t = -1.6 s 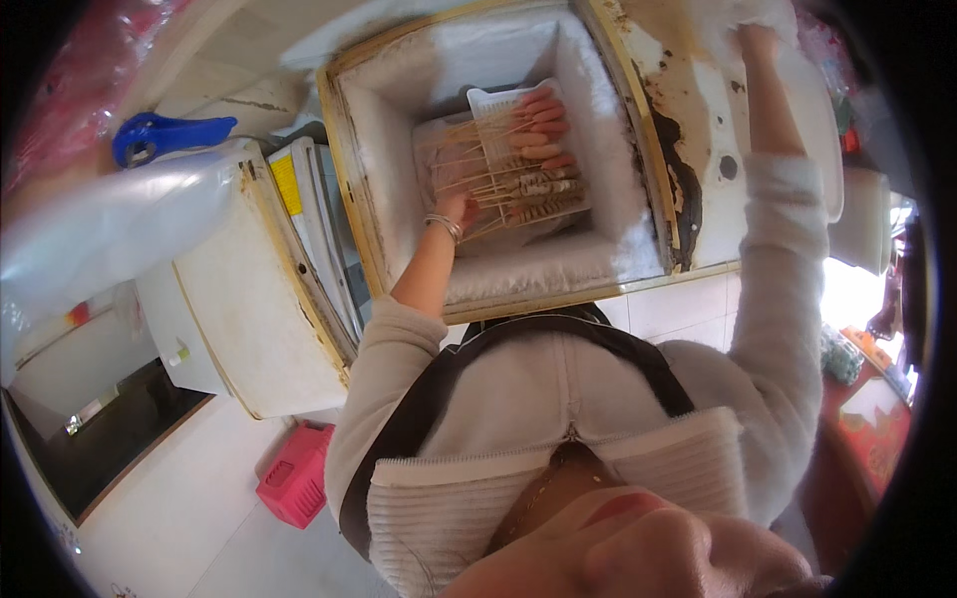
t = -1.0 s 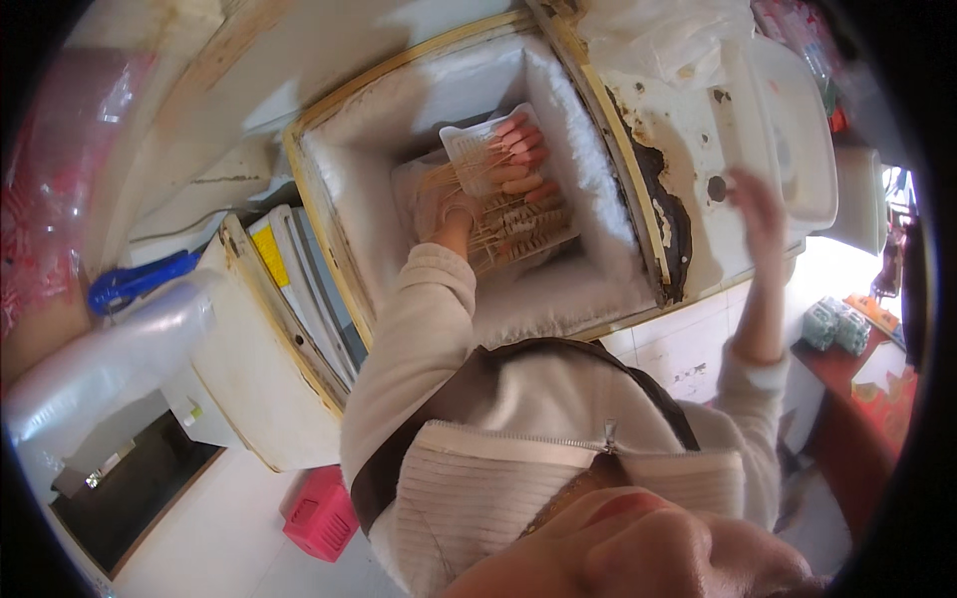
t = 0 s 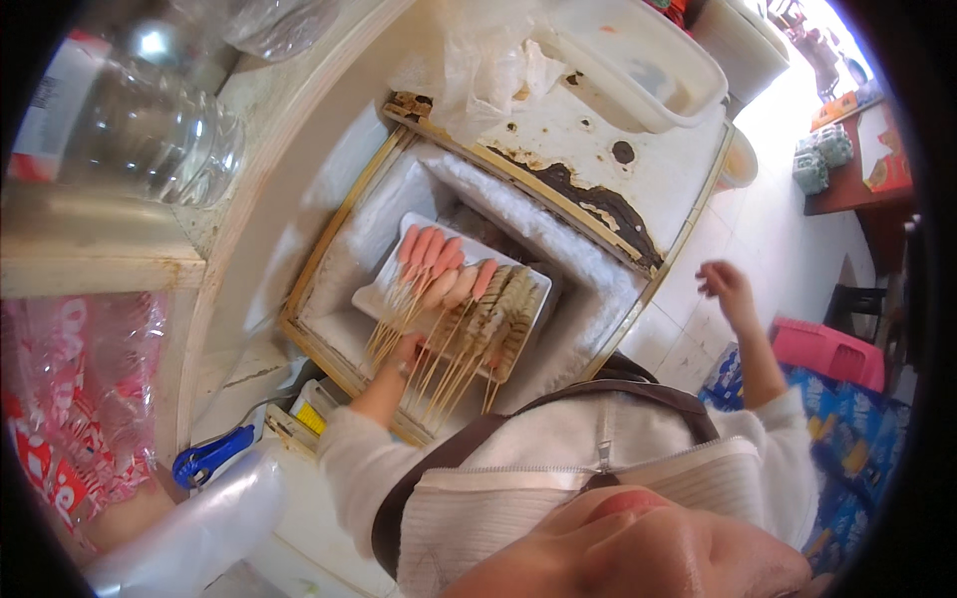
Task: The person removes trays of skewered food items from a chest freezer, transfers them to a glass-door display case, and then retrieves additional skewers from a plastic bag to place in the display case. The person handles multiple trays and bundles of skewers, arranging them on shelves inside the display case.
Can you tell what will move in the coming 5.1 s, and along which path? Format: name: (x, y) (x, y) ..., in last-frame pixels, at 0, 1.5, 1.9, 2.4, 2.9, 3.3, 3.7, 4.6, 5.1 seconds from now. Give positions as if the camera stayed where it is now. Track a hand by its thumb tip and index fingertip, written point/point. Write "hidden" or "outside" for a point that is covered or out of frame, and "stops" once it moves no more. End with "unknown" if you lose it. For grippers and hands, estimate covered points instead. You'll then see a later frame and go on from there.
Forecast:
white slotted plastic tray: (453, 296) (607, 172) (601, 162) (607, 155) stops
bunch of spiral gluten skewers: (505, 311) (717, 176) (716, 181) (714, 176) (712, 164) (713, 160) (720, 158) (740, 164) (740, 164)
single spiral gluten skewer: (481, 311) (737, 216) (729, 240) (738, 212) (738, 212) (738, 212) (738, 212) (680, 176) (685, 175)
single pink sausage skewer: (483, 278) (670, 142) (671, 145) (674, 133) stops
bunch of pink sausage skewers: (429, 251) (595, 138) (591, 139) (591, 138) (587, 148) (602, 136) (622, 141) stops
bunch of pale sausage skewers: (450, 287) (624, 163) (627, 158) (625, 151) (611, 146) (635, 150) (646, 144) (697, 177) (752, 210)
left hand: (422, 335)/(426, 342) (619, 250)/(630, 240) (654, 312)/(642, 297) (663, 216)/(652, 178) (654, 207)/(639, 171) (615, 172)/(594, 131) (642, 176)/(621, 128) (655, 188)/(622, 143) (668, 154)/(622, 118)
right hand: (709, 268)/(703, 268) (727, 204)/(728, 211) (686, 252)/(691, 226) (671, 239)/(667, 251) (683, 227)/(680, 241) (687, 231)/(681, 240) (692, 235)/(685, 238) (643, 138)/(640, 127) (659, 152)/(641, 154)

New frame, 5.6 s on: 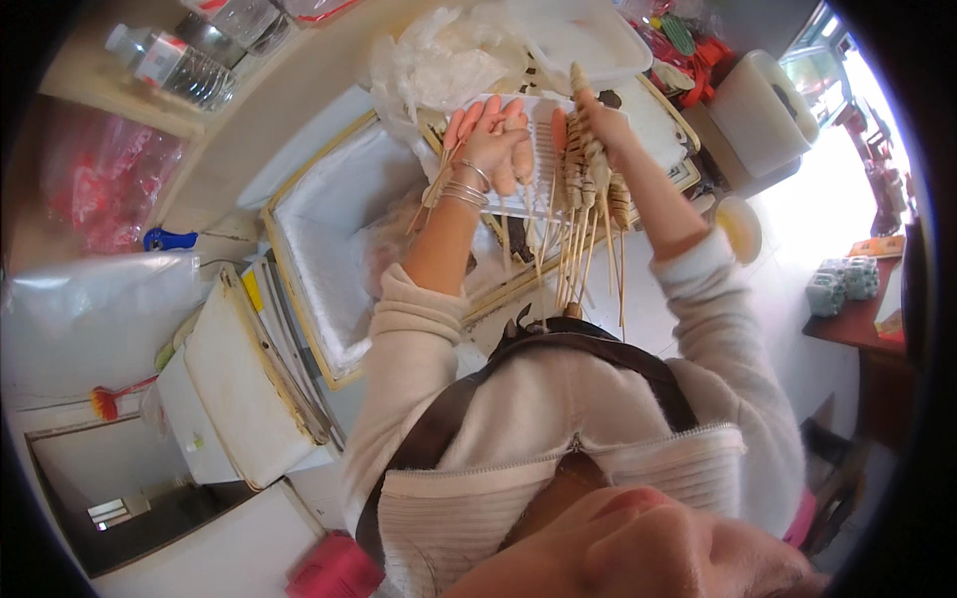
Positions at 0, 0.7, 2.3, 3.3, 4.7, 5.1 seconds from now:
white slotted plastic tray: (535, 158) (532, 161) (532, 152) (546, 158) (537, 158) (564, 152)
bunch of spiral gluten skewers: (594, 167) (594, 167) (601, 136) (604, 164) (594, 170) (615, 167)
single spiral gluten skewer: (588, 117) (560, 43) stops
single pink sausage skewer: (559, 130) (559, 130) (559, 130) (550, 138) (538, 137) (558, 131)
bunch of pink sausage skewers: (480, 121) (480, 121) (490, 116) (499, 133) (489, 133) (511, 127)
bunch of pale sausage skewers: (511, 161) (556, 141) (556, 141) (551, 182) (524, 181) (545, 175)
left hand: (525, 126)/(515, 117) (564, 118)/(554, 130) (581, 189)/(558, 146) (588, 229)/(560, 206) (582, 240)/(556, 209) (595, 232)/(580, 206)
right hand: (574, 94)/(572, 116) (628, 124)/(637, 124) (618, 211)/(609, 231) (607, 221)/(604, 243) (579, 214)/(601, 210) (595, 206)/(619, 207)

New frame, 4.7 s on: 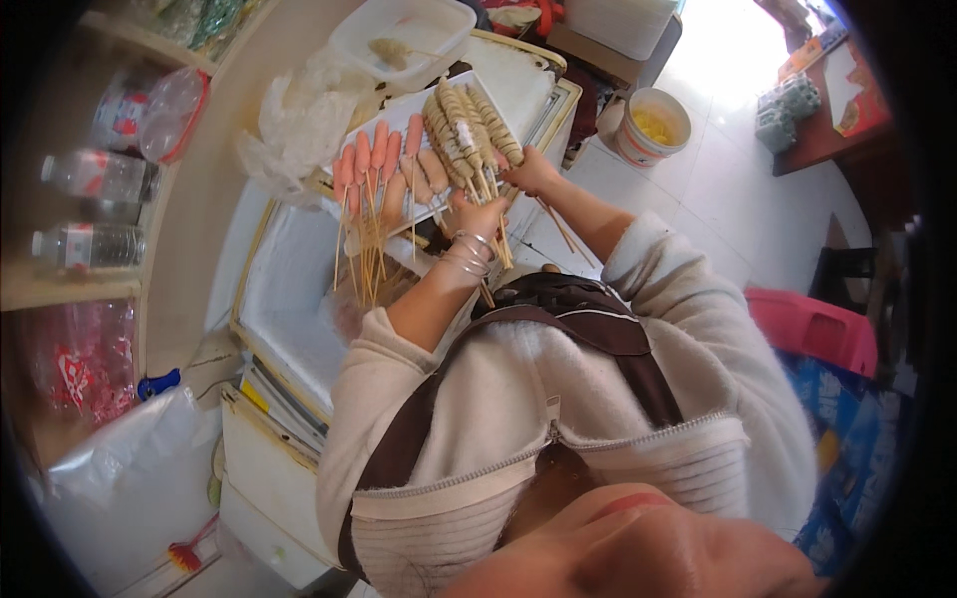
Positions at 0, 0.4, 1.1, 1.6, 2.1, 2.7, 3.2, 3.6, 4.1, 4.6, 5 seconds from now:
white slotted plastic tray: (426, 154) (445, 136) (441, 167) (433, 158) (430, 127) stops
bunch of spiral gluten skewers: (468, 135) (483, 119) (465, 172) (488, 162) (493, 158) (485, 157) (435, 133) (410, 131) (443, 74) (465, 64) (469, 102)
single pink sausage skewer: (414, 136) (425, 120) (425, 152) (401, 134) (413, 115) (413, 115) hidden hidden hidden hidden hidden
bunch of pink sausage skewers: (366, 160) (378, 143) (385, 153) (373, 126) (374, 110) stops
bunch of pale sausage skewers: (414, 184) (429, 168) (412, 194) (407, 173) (398, 171) (388, 169) stops
left hand: (505, 202)/(470, 188) (514, 188)/(490, 173) (464, 256)/(436, 218) (472, 247)/(436, 211) (421, 152)/(404, 138) (438, 145)/(414, 131) (286, 233)/(264, 226) (398, 173)/(377, 175) (402, 83)/(375, 101) (410, 86)/(393, 92) (417, 125)/(403, 127)
right hand: (496, 181)/(516, 164) (503, 164)/(528, 152) (514, 196)/(517, 189) (455, 165)/(429, 157) (450, 170)/(446, 154) (471, 162)/(443, 150) (442, 111)/(404, 107) (392, 84)/(387, 102) (374, 43)/(362, 70) (375, 61)/(362, 84) (383, 110)/(354, 129)

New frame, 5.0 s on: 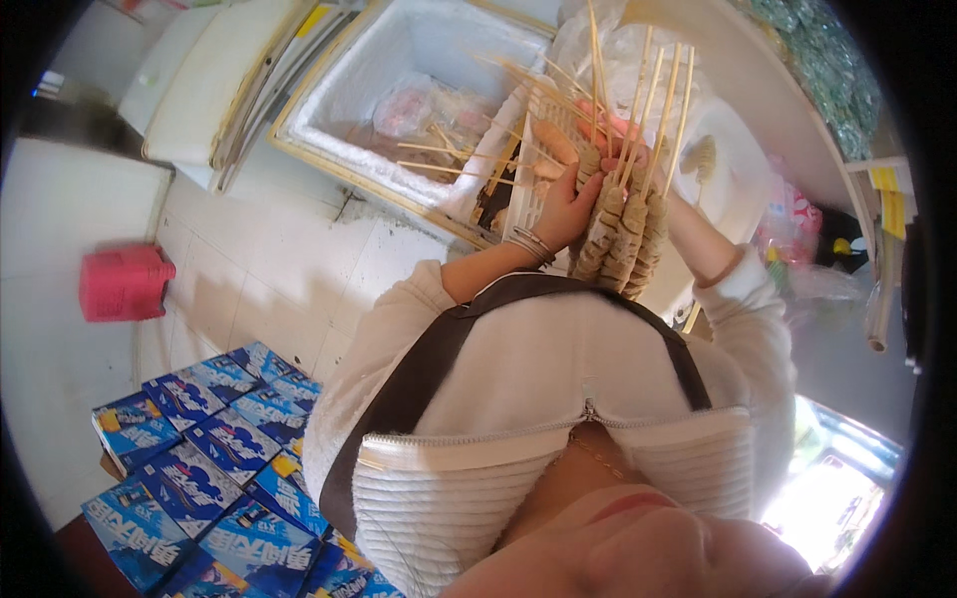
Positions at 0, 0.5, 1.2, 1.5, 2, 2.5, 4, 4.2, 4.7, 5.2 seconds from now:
bunch of spiral gluten skewers: (621, 236) (611, 237) (561, 221) (560, 182) (698, 147) (704, 169) stops
single pink sausage skewer: hidden hidden (690, 193) (722, 230) (760, 282) (721, 334) hidden (592, 142) (592, 142) (599, 148)
bunch of pink sausage skewers: (607, 132) (607, 132) (607, 132) (607, 132) (607, 132) (607, 132) (615, 148) (616, 145) (588, 151) (590, 157)
bunch of pale sausage skewers: (555, 144) (555, 144) (555, 144) (555, 144) (555, 144) (555, 144) (567, 239) (579, 249) (576, 255) (568, 260)
left hand: (598, 180)/(596, 164) (594, 139)/(601, 147) (545, 154)/(555, 146) (503, 111)/(518, 106) (660, 102)/(657, 104) (685, 164)/(684, 152) (513, 214)/(521, 204) (522, 234)/(530, 224) (521, 247)/(531, 231) (519, 254)/(533, 227)
right hand: (615, 146)/(595, 114) (601, 155)/(587, 122) (710, 141)/(696, 143) (729, 161)/(725, 164) (762, 320)/(758, 305) (742, 353)/(732, 336) (543, 134)/(552, 85) (547, 125)/(549, 78) (514, 128)/(554, 121) (497, 155)/(494, 107)

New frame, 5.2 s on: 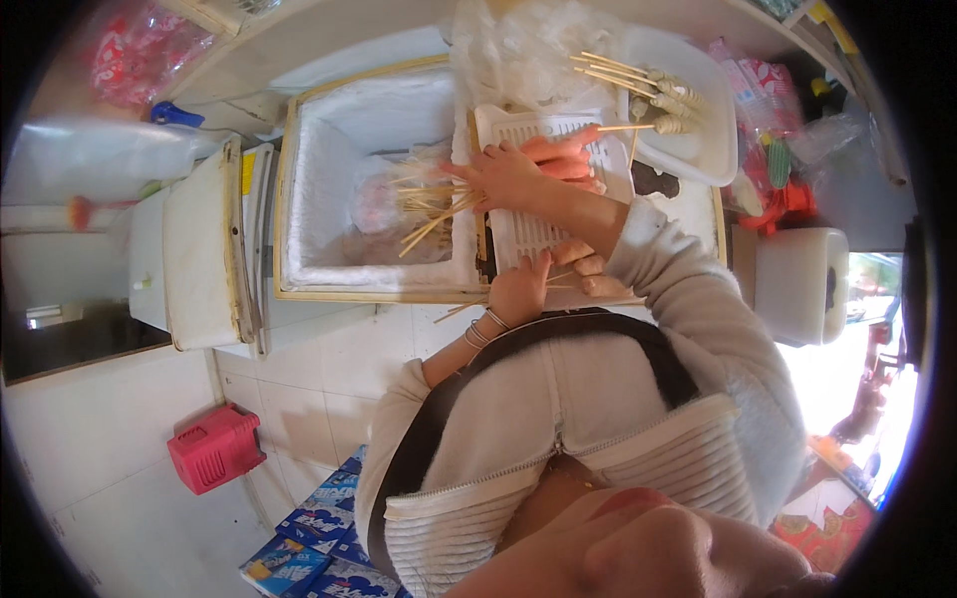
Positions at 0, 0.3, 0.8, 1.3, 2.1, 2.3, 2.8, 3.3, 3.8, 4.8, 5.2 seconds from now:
white slotted plastic tray: (558, 209) (559, 208) (577, 227) (591, 220) (577, 241) (573, 282) (722, 426) (784, 456) (835, 416) (864, 293) (860, 279)
single pink sausage skewer: (553, 217) (558, 219) hidden hidden (582, 241) (581, 294) (724, 435) (785, 462) (836, 418) (865, 300) (860, 288)
bunch of pink sausage skewers: (561, 160) (558, 161) (563, 178) (573, 166) (559, 173) (565, 209) (716, 361) (773, 438) (823, 412) (852, 275) (846, 254)
bunch of pale sausage skewers: (589, 268) (589, 266) (585, 266) (585, 263) (574, 273) (575, 316) (656, 424) (737, 460) (800, 422) (841, 310) (842, 298)
left hand: (544, 284)/(544, 254) (537, 285)/(539, 252) (548, 248)/(557, 209) (551, 201)/(561, 165) (509, 312)/(515, 306) (508, 360)/(513, 356) (575, 406)/(574, 398) (730, 434)/(726, 437) (798, 394)/(795, 398) (834, 310)/(831, 310) (836, 314)/(833, 313)
right hand: (479, 208)/(450, 165) (565, 226)/(558, 187) (610, 294)/(608, 257) (620, 280)/(628, 244) (611, 248)/(621, 240) (618, 299)/(628, 294) (745, 336)/(744, 322) (782, 417)/(782, 409) (832, 420)/(833, 417) (873, 303)/(872, 299) (891, 246)/(892, 246)

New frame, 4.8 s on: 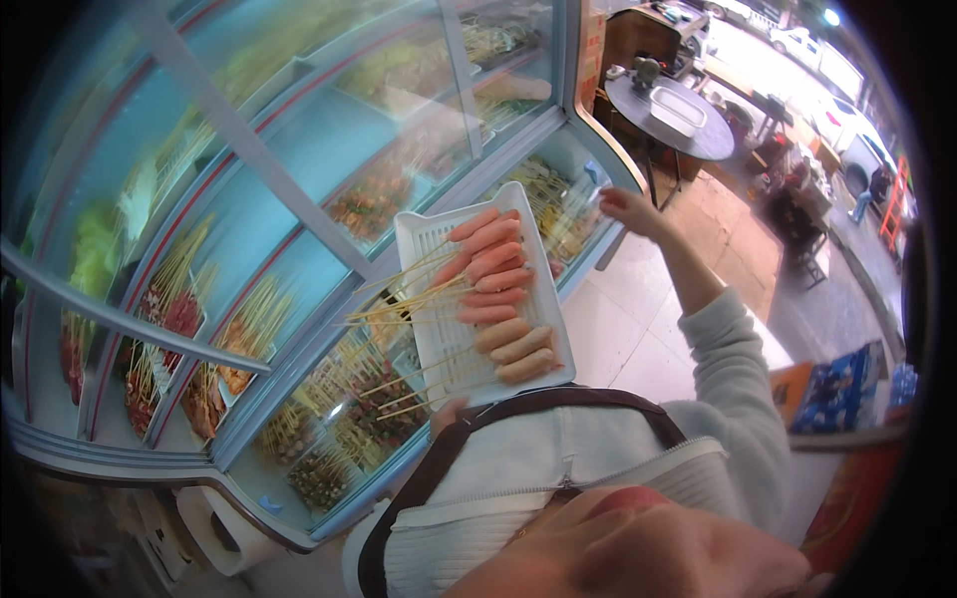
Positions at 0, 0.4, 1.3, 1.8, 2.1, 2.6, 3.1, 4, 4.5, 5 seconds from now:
white slotted plastic tray: (481, 296) (479, 272) (472, 373) (545, 295) (490, 353) (461, 321) (487, 315) (515, 270) (515, 270) (511, 255)
single pink sausage skewer: (489, 314) (493, 288) (481, 377) (564, 308) (506, 359) (475, 330) (503, 319) (531, 277) (532, 277) (529, 263)
bunch of pink sausage skewers: (490, 257) (461, 242) (425, 354) (510, 286) (450, 333) (426, 292) (448, 286) (479, 238) (481, 238) (478, 225)
bunch of pale sausage skewers: (517, 351) (539, 297) (520, 356) (597, 292) (546, 343) (520, 322) (543, 307) (572, 270) (574, 270) (571, 259)
sliding glass door: (411, 105) (411, 105) (402, 118) (332, 126) (288, 134) (234, 134) stops
left hand: (464, 402)/(470, 398) (519, 365)/(522, 361) (558, 406)/(556, 403) (525, 288)/(528, 299) (565, 391)/(569, 388) (549, 392)/(545, 386) (580, 369)/(574, 363) (603, 335)/(597, 330) (600, 337)/(592, 335) (599, 321)/(586, 317)
right hand: (601, 207)/(601, 195) (563, 41)/(573, 35) (531, 56)/(533, 57) (473, 94)/(478, 95) (448, 119)/(453, 114) outside outside outside outside outside

